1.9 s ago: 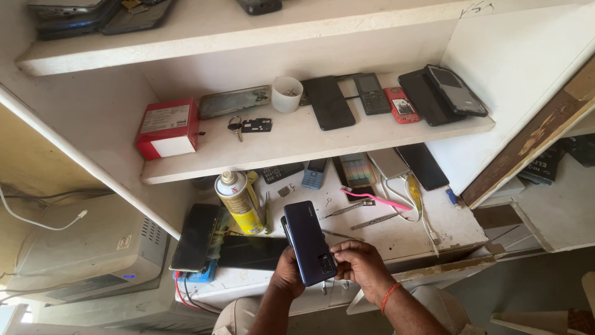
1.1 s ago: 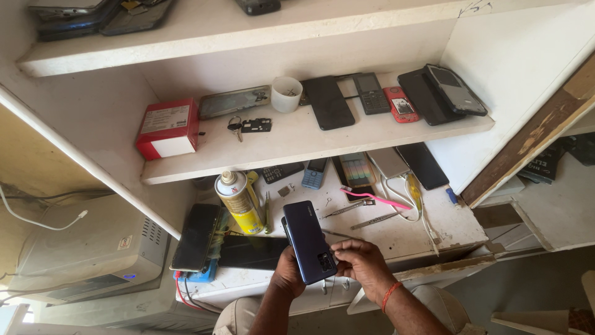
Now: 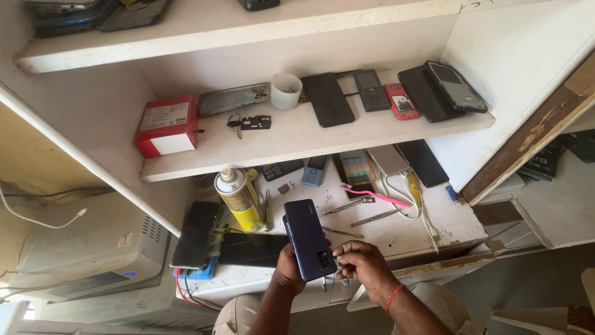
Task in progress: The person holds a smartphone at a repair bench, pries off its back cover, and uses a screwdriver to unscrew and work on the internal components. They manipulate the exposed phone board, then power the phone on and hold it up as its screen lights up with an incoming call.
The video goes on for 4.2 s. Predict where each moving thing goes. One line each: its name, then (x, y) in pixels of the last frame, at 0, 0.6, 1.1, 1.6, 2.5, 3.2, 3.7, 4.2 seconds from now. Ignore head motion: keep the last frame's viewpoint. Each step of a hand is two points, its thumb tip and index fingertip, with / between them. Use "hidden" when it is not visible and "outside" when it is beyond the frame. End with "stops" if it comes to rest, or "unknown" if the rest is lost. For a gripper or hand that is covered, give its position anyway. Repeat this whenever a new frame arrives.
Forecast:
smartphone body: (307, 241) (307, 242) (307, 242) (306, 242) (304, 243) (294, 240) (288, 241) (287, 241)
dark blue phone back cover: (311, 240) (310, 240) (311, 241) (310, 240) (310, 240) (308, 237) (302, 233) (301, 232)
small metal pry blade: (335, 259) (336, 261) (337, 262) (337, 264) (338, 268) (338, 270) (329, 276) (325, 268)
right hand: (342, 258)/(336, 256) (342, 259)/(337, 258) (343, 259)/(338, 258) (345, 264)/(341, 262) (346, 272)/(341, 268) (348, 274)/(344, 271) (337, 277)/(336, 278) (328, 272)/(328, 265)

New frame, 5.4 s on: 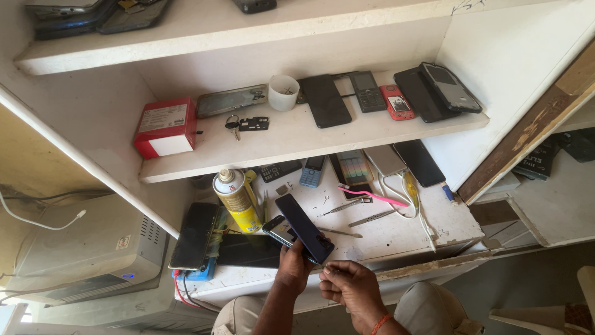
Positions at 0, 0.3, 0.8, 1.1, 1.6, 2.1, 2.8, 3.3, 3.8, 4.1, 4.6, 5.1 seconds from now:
small metal pry blade: (323, 268) (324, 268) (322, 267) (322, 266) (323, 268) (325, 266) hidden hidden (322, 267) (322, 268) (333, 242) (342, 220)
right hand: (328, 270)/(326, 267) (328, 268)/(327, 275) (329, 264)/(328, 279) (325, 267)/(324, 286) (326, 268)/(328, 278) (329, 265)/(330, 273) (327, 270)/(327, 280) (322, 269)/(323, 276) (325, 272)/(326, 275) (327, 272)/(325, 275) (334, 277)/(334, 287) (349, 235)/(354, 216)

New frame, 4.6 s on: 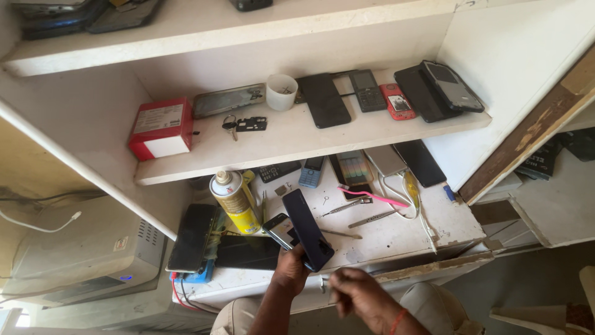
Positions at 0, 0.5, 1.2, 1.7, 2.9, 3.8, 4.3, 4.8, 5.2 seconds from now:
smartphone body: (287, 235) (290, 236) (294, 237) (300, 239) stops
dark blue phone back cover: (308, 229) (310, 229) (315, 229) (337, 213) (355, 212) (327, 216) (345, 214) (336, 217) (341, 213)
small metal pry blade: (332, 243) (342, 220) (333, 220) stops
left hand: (311, 240)/(310, 232) (312, 237)/(312, 231) (317, 237)/(304, 223) (322, 244)/(312, 231) (319, 250)/(311, 233) stops
right hand: (334, 278)/(334, 288) (349, 236)/(354, 216) (322, 260)/(327, 243) (336, 244)/(337, 249) (345, 238)/(338, 241) (332, 241)/(333, 241) (336, 240)/(333, 236) (334, 242)/(336, 239) (334, 241)/(339, 243)

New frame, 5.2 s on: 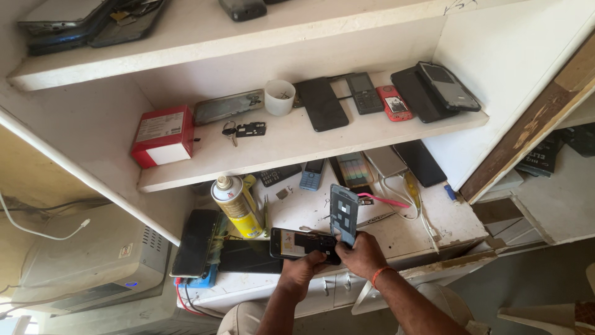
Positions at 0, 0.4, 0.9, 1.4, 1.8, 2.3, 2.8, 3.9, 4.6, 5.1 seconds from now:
dark blue phone back cover: (343, 215) (346, 216) (358, 210) (356, 213) (359, 216) (363, 214) (367, 210) (371, 208) (369, 211) (375, 216)
right hand: (337, 243)/(342, 245) (340, 243)/(337, 239) (343, 241)/(338, 238) (338, 242)/(338, 238) (341, 242)/(339, 239) (345, 240)/(341, 238) (345, 237)/(343, 234) (348, 238)/(346, 234) (346, 241)/(343, 238) (352, 246)/(348, 242)

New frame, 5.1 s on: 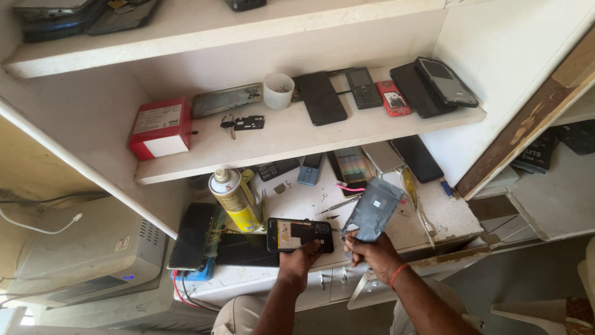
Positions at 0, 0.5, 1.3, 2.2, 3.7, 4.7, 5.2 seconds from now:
dark blue phone back cover: (372, 211) (389, 213) (434, 184) (452, 164) (355, 195) (386, 208) (383, 201)
right hand: (349, 241)/(345, 237) (355, 236)/(352, 234) (384, 207)/(377, 204) (417, 190)/(403, 185) (337, 223)/(341, 224) (368, 232)/(372, 229) (349, 227)/(348, 213)

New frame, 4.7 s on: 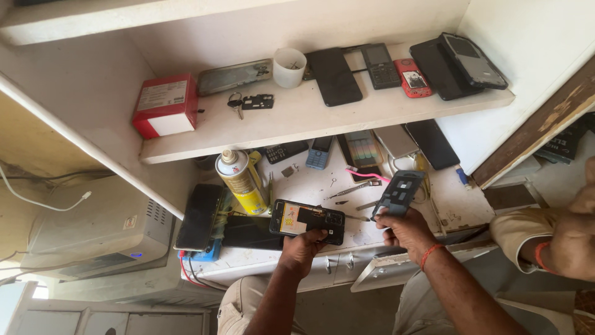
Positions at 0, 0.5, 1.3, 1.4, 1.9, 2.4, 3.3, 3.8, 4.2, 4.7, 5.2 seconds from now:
smartphone body: (308, 221) (308, 221) (307, 221) (306, 222) (328, 210) (338, 204) (331, 230) (317, 225) (320, 225) (322, 225) (313, 229)
thin metal screwdriver: (352, 189) (352, 189) (352, 189) (352, 189) (352, 189) (352, 189) (352, 189) (352, 189) (344, 191) (360, 176) (351, 211)
left hand: (323, 232)/(319, 220) (322, 234)/(319, 221) (321, 232)/(317, 218) (321, 231)/(318, 218) (311, 215)/(324, 215) (302, 216)/(317, 212) (318, 218)/(325, 221) (300, 217)/(308, 214) (303, 220)/(310, 218) (310, 222)/(312, 215) (297, 224)/(306, 220)
right hand: (377, 218)/(380, 215) (357, 212)/(357, 198) (363, 205)/(360, 212) (346, 221)/(345, 222) (361, 210)/(358, 206) (377, 191)/(371, 192) (353, 204)/(345, 207) (358, 198)/(355, 189) (361, 200)/(351, 197) (357, 176)/(356, 173) (346, 219)/(352, 215)

